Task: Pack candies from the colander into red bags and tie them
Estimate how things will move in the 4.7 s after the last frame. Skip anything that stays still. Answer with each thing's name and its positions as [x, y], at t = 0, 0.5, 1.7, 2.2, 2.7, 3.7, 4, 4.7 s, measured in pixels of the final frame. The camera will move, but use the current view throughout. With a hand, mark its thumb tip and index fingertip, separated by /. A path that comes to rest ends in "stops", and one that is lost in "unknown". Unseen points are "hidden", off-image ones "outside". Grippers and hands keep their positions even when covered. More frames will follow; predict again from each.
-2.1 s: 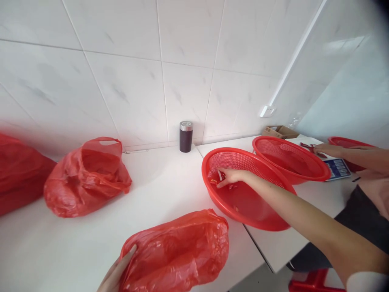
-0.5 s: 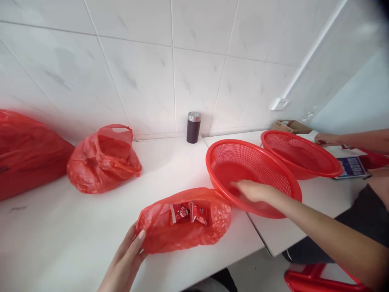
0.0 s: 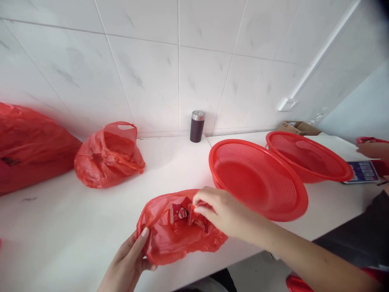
red plastic bag: [179, 227] [171, 234] [164, 181] [161, 183] [146, 189] [165, 207] [160, 206] [166, 197]
small red wrapped candy: [196, 206] [187, 209] hidden hidden hidden hidden hidden hidden
left hand: [153, 229]/[155, 240] [124, 243]/[127, 236] [112, 141]/[123, 145] [114, 124]/[112, 138] unknown
right hand: [203, 199]/[201, 202] [225, 234]/[226, 209] [211, 126]/[223, 130] [201, 133]/[211, 127] [136, 128]/[136, 122] [161, 176]/[157, 181] [183, 170]/[183, 181] [183, 180]/[183, 180]

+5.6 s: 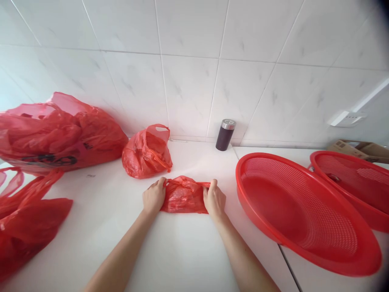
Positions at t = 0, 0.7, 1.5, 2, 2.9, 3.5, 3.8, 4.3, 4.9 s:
red plastic bag: [184, 196] [186, 194] [190, 206] [188, 211] [193, 217] [194, 222] [196, 215] [195, 227] [182, 218]
left hand: [164, 185]/[167, 182] [160, 182]/[167, 184] [185, 198]/[175, 172] [183, 209]/[183, 175] [196, 211]/[181, 179] [192, 225]/[190, 226] [186, 229]/[190, 213] [194, 221]/[194, 217] [175, 198]/[181, 199]
right hand: [208, 188]/[209, 187] [210, 184]/[212, 176] [196, 195]/[193, 190] [182, 207]/[183, 198] [203, 184]/[201, 187] [200, 188]/[203, 200] [195, 188]/[203, 200] [186, 193]/[195, 204] [191, 193]/[194, 197]

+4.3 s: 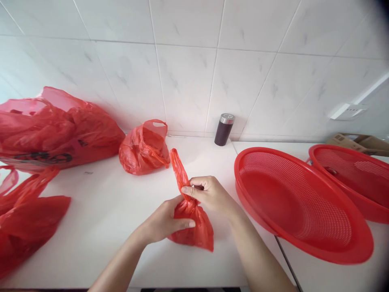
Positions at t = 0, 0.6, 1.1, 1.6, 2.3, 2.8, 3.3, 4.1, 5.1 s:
red plastic bag: [192, 222] [180, 214] [135, 221] [66, 212] stops
red plastic bag: hidden hidden hidden hidden hidden hidden hidden [200, 162] [214, 148]
red bag stuffed with spare bags: [144, 149] [144, 149] [144, 149] [144, 149] [144, 149] [158, 159] [181, 184] [166, 149] [166, 149]
left hand: [192, 216]/[192, 212] [172, 194]/[179, 195] [126, 202]/[128, 202] outside [166, 207]/[166, 196] [153, 166]/[142, 155] [168, 170]/[170, 166] [199, 194]/[200, 180] [199, 169]/[204, 164]
right hand: [183, 189]/[192, 200] [188, 188]/[191, 192] [197, 181]/[199, 186] [189, 188]/[192, 192] [184, 200]/[185, 204] [197, 189]/[197, 191] unknown

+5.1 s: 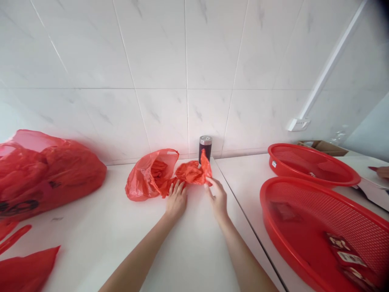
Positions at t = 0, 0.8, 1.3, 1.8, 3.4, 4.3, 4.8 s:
red plastic bag: [194, 171] [230, 201] [209, 203] [193, 211] [192, 266] hidden hidden
red plastic colander: [328, 235] [328, 235] [328, 235] [328, 235] [350, 253] [277, 204] [277, 204]
bunch of red and white wrapped candies: [348, 256] [348, 256] [348, 256] [348, 256] [348, 256] [281, 229] [258, 219]
left hand: [184, 195]/[189, 188] [192, 185]/[189, 169] [185, 205]/[184, 208] [171, 206]/[171, 209] [152, 257]/[162, 222] unknown
right hand: [206, 187]/[205, 179] [245, 180]/[235, 179] unknown

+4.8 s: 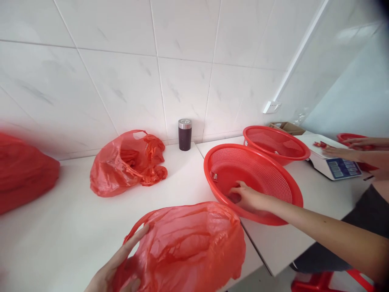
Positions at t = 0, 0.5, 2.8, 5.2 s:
red plastic bag: hidden [184, 249] [132, 251] hidden
red plastic colander: [253, 183] [253, 183] [253, 183] [262, 193]
bunch of red and white wrapped candies: [236, 197] [237, 175] [144, 244] [144, 244]
right hand: [232, 204]/[232, 201] [235, 179]/[238, 174] [219, 219]/[210, 229] [248, 229]/[225, 218]

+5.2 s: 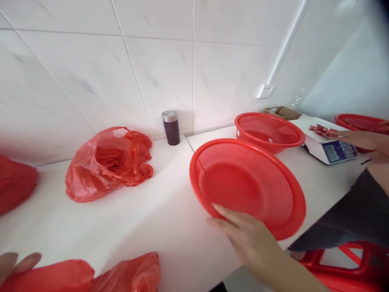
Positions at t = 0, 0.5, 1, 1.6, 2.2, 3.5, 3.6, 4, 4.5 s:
red plastic bag: hidden hidden outside outside [112, 250] [148, 208] [148, 205] [149, 209] [149, 212]
red plastic colander: [247, 188] [235, 175] stops
right hand: [232, 227]/[208, 217] [151, 288]/outside [17, 246]/outside outside [106, 212]/[105, 215] [159, 179]/[158, 182] [160, 177]/[160, 180] [162, 180]/[162, 183] [164, 184]/[164, 186]

